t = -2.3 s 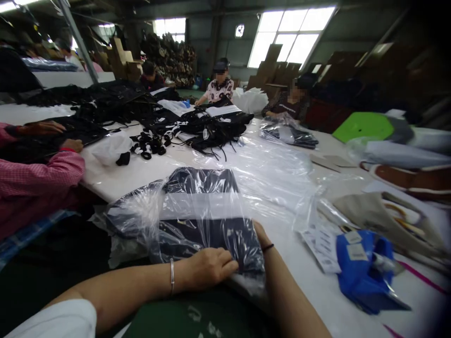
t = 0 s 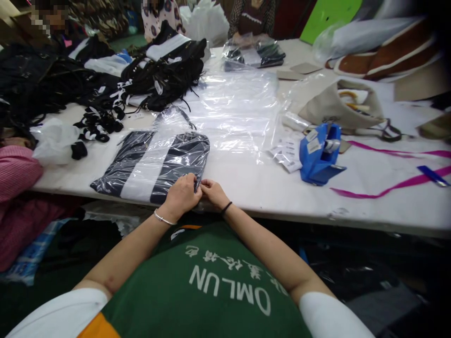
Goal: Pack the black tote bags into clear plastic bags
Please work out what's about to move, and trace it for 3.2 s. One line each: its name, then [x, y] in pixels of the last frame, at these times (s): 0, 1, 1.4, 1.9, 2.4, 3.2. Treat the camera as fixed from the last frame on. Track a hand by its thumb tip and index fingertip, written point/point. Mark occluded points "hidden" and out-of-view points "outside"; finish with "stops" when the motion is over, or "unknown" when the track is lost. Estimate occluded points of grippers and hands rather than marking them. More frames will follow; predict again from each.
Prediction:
black tote bag wrapped in clear plastic: [151, 166] [150, 167] [153, 165] [164, 166] [157, 166] [151, 163]
left hand: [197, 187]/[195, 182] [189, 200]/[195, 185] [190, 200]/[204, 190] [191, 202]/[205, 193] [194, 202]/[204, 193] [186, 195]/[200, 184]
right hand: [195, 184]/[199, 186] [190, 176]/[197, 180] [209, 180]/[212, 180] [349, 153]/[336, 158] [324, 178]/[329, 186] [206, 186]/[207, 186]

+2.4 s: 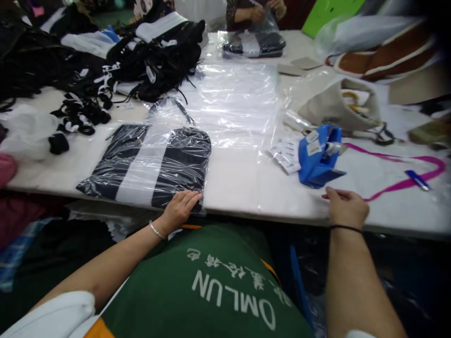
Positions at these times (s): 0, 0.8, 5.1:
black tote bag with white band and tag: [161, 36] [161, 36] [170, 15]
left hand: [189, 204]/[201, 194] [182, 197]/[198, 187] outside
right hand: [323, 184]/[326, 192] [203, 189]/[204, 188] [190, 140]/[186, 141]

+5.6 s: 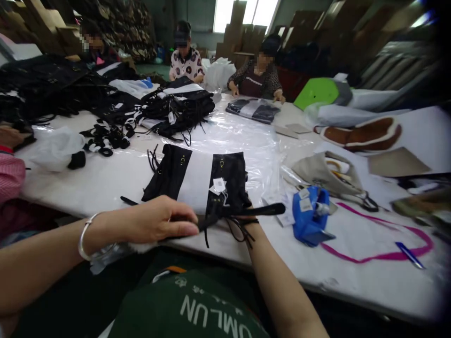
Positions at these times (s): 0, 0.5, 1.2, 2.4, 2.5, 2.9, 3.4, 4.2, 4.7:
black tote bag with white band and tag: [197, 181] [199, 189] [208, 218] [211, 212] [211, 211] [209, 220] [212, 219] [209, 223] [213, 222]
left hand: [194, 213]/[190, 216] [159, 183]/[159, 180] [157, 201]/[159, 200] [175, 190]/[182, 183] [178, 193]/[183, 183] [176, 186]/[180, 180] [180, 186]/[183, 184] [156, 217]/[160, 208] [179, 197]/[174, 185]
right hand: [244, 184]/[229, 186] [234, 199]/[235, 193] [252, 191]/[253, 193] [174, 189]/[179, 195] [176, 187]/[177, 194] [177, 170]/[176, 166] [176, 169]/[181, 175] stops

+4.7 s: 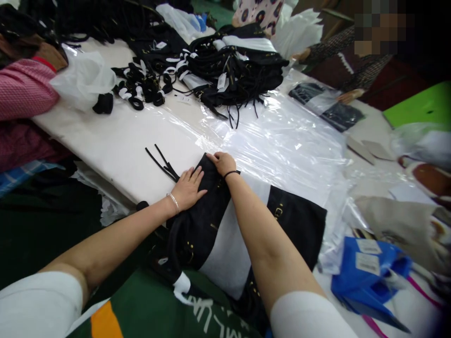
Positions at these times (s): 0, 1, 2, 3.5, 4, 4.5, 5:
black tote bag with white band and tag: [238, 230] [225, 216] [238, 227] [240, 232] [228, 234] [225, 233] [223, 230]
left hand: [208, 187]/[206, 170] [210, 172]/[206, 153] unknown
right hand: [208, 151]/[213, 159] [302, 221]/[288, 222] [295, 249]/[291, 240] [283, 224]/[284, 212] [297, 238]/[292, 230] [283, 272]/[280, 276] [315, 216]/[315, 199]

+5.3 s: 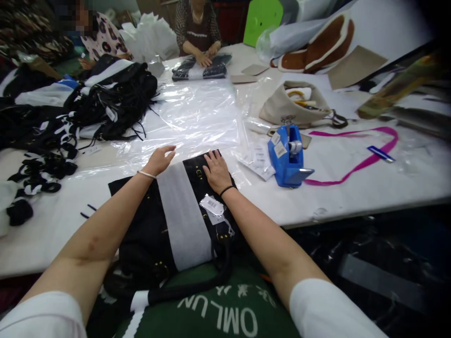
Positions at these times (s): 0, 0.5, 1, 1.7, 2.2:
left hand: [176, 156]/[178, 150] [145, 182]/[141, 171] [142, 190]/[133, 177] stops
right hand: [206, 166]/[205, 156] [203, 169]/[205, 156] [212, 210]/[204, 196] [225, 205]/[223, 189] [200, 167]/[206, 153]

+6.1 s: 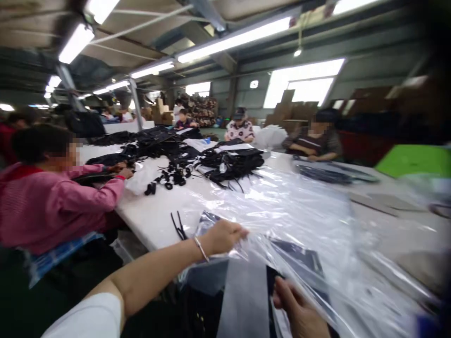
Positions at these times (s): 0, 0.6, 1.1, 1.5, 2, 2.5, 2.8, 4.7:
clear plastic bag: [271, 253] [265, 280] [246, 260] [263, 276] [261, 194] [259, 198] [264, 203] [265, 213]
left hand: [246, 234]/[242, 244] [254, 253]/[244, 258] [254, 198]/[253, 205] [262, 262]/[253, 246] unknown
right hand: [274, 278]/[275, 300] [277, 281]/[284, 308] [325, 337]/[288, 312] [270, 240]/[266, 232] outside/[422, 225] [312, 237]/[303, 235] [301, 252]/[294, 250] unknown

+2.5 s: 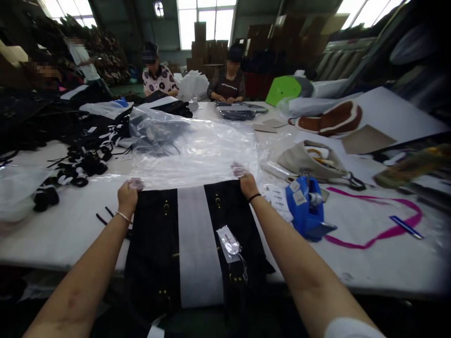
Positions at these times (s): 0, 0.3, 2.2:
clear plastic bag: [190, 155] [199, 158] [200, 167]
left hand: [141, 187]/[144, 186] [151, 192]/[151, 196] [139, 200]/[140, 211]
right hand: [236, 171]/[231, 172] [232, 185]/[228, 186] unknown

